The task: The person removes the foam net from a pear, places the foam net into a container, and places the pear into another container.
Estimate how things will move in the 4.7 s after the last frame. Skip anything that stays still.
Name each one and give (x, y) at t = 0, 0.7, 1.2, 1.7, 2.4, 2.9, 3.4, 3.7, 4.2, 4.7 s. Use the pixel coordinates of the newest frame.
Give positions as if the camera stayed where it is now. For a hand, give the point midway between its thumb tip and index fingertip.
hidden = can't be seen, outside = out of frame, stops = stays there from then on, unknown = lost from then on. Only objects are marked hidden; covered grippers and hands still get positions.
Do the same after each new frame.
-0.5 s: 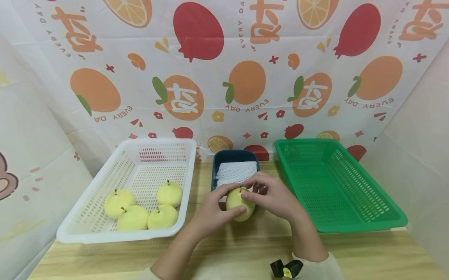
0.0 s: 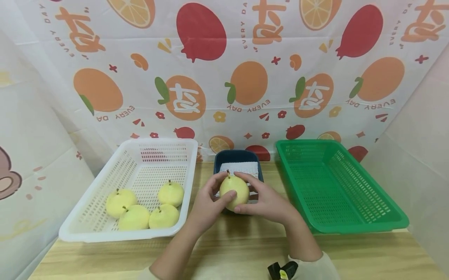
yellow pear: (234, 192) (226, 185) (222, 185) (200, 184) (151, 173) (150, 184) (149, 189) stops
left hand: (220, 182) (215, 180) (214, 179) (196, 177) (145, 170) (144, 182) stops
right hand: (221, 190) (215, 185) (212, 185) (187, 184) (165, 204) (165, 210) stops

